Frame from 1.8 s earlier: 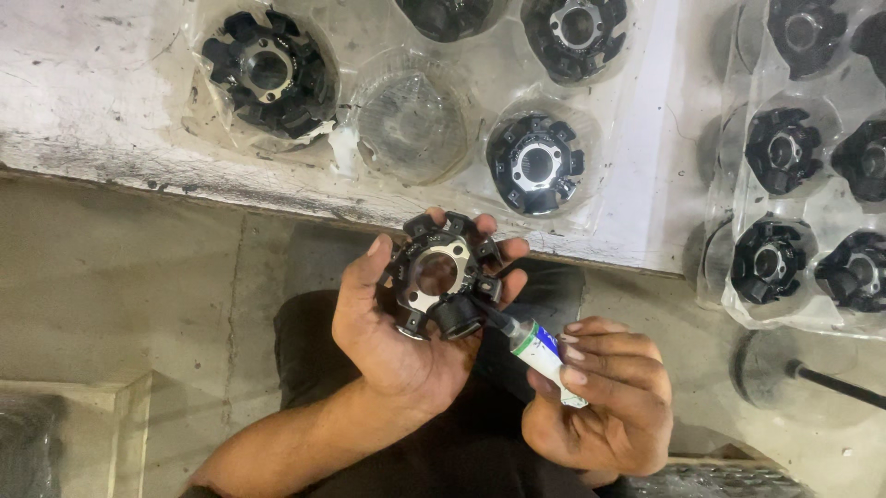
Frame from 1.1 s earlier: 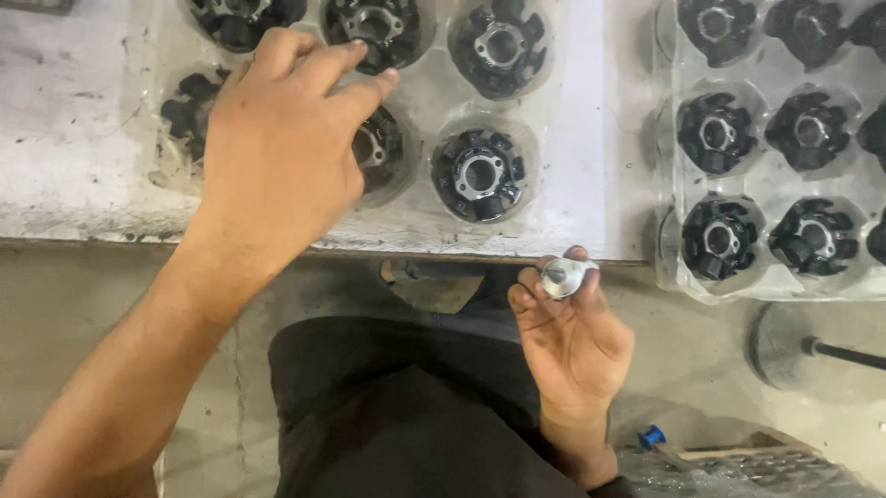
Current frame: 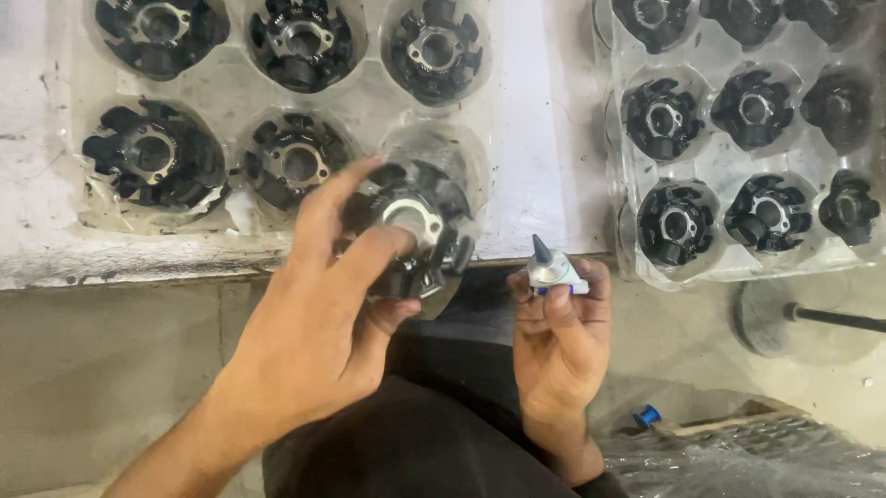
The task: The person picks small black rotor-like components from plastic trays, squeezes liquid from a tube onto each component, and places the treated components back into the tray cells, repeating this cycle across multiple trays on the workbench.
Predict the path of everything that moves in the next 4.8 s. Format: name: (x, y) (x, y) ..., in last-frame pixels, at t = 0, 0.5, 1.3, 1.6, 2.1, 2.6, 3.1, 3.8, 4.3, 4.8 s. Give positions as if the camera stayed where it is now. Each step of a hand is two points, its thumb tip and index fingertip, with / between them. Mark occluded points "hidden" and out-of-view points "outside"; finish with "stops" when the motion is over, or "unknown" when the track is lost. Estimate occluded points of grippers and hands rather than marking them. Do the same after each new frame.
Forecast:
white glue tube with black nozzle: (552, 273) (526, 260) (577, 239) (572, 350) (506, 375) (505, 369) (505, 367) (520, 359) (509, 345) (516, 336)
black rotor with metal hub: (407, 228) (428, 299) (502, 336) (404, 302) (340, 355) (342, 348) (337, 326) (356, 302) (361, 291) (357, 281)
left hand: (418, 307)/(407, 241) (488, 339)/(407, 267) (455, 362)/(490, 255) (323, 310)/(392, 230) (315, 393)/(394, 297) (344, 363)/(405, 294) (330, 347)/(390, 283) (342, 287)/(366, 221) (340, 268)/(376, 222) (313, 251)/(369, 213)
right hand: (560, 292)/(577, 268) (540, 278)/(551, 249) (585, 262)/(620, 225) (568, 361)/(625, 319) (505, 376)/(544, 393) (498, 370)/(534, 385) (501, 368)/(536, 383) (518, 362)/(561, 373) (510, 342)/(540, 360) (523, 340)/(563, 345)

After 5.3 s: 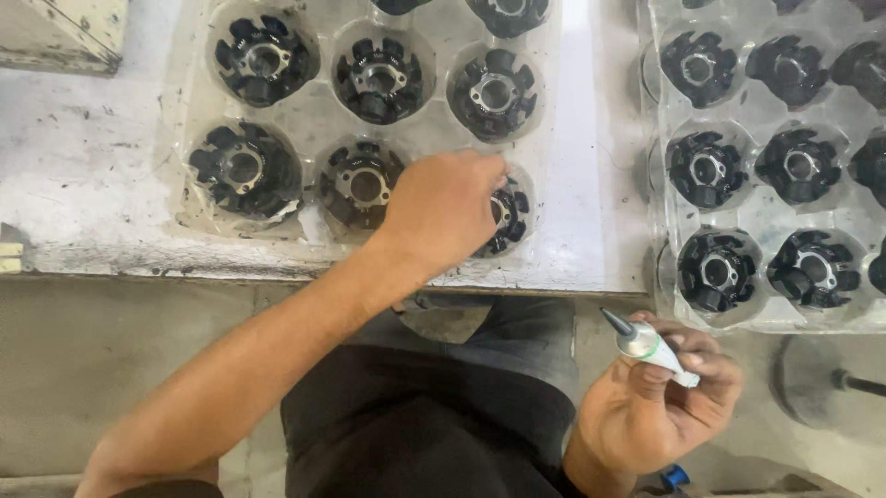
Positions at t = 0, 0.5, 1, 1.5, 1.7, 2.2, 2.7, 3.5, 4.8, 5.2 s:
white glue tube with black nozzle: (648, 347) (600, 322) (601, 329) (603, 335) (588, 345) (556, 368) (538, 377) (545, 380) (551, 368) (606, 385)
black rotor with metal hub: (494, 93) (494, 93) (518, 103) (481, 294) (436, 209) (446, 267) (472, 293) (470, 287) (466, 287) (448, 176)
left hand: (495, 185)/(501, 181) (382, 46)/(371, 20) (549, 130)/(514, 90) (495, 355)/(449, 260) (405, 255)/(395, 158) (381, 246)/(453, 186) (465, 314)/(491, 262) (457, 298)/(485, 258) (411, 252)/(468, 236) (384, 133)/(447, 122)
right hand: (658, 368)/(685, 361) (609, 335)/(639, 336) (601, 353)/(642, 347) (609, 360)/(642, 352) (589, 361)/(626, 367) (546, 376)/(592, 406) (543, 388)/(568, 414) (545, 384)/(575, 414) (557, 371)/(579, 402) (601, 385)/(668, 391)

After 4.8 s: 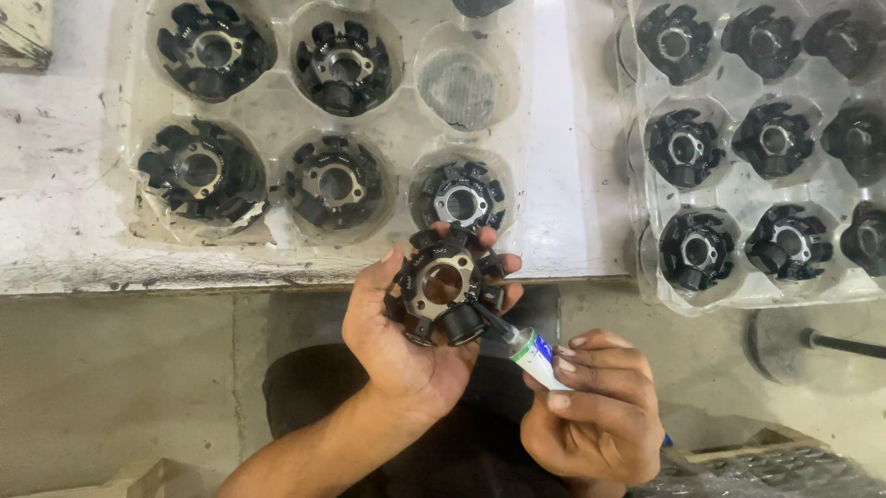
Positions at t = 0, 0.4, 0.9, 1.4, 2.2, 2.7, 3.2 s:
white glue tube with black nozzle: (536, 358) (591, 372) (606, 345) (589, 329) (524, 338) (516, 363) (513, 365)
black rotor with metal hub: (444, 284) (419, 169) (482, 84) (470, 75) stops
black rotor with metal hub: outside outside outside outside (353, 260) (381, 316) (382, 305)
left hand: (385, 249)/(445, 229) (347, 124)/(416, 110) (468, 37)/(467, 34) outside (331, 261)/(377, 182) (400, 330)/(428, 263) (402, 328)/(431, 267)
right hand: (542, 361)/(565, 391) (587, 373)/(652, 375) (601, 351)/(636, 357) (610, 338)/(607, 321) (523, 344)/(553, 340) (517, 362)/(546, 377) (521, 358)/(541, 374)

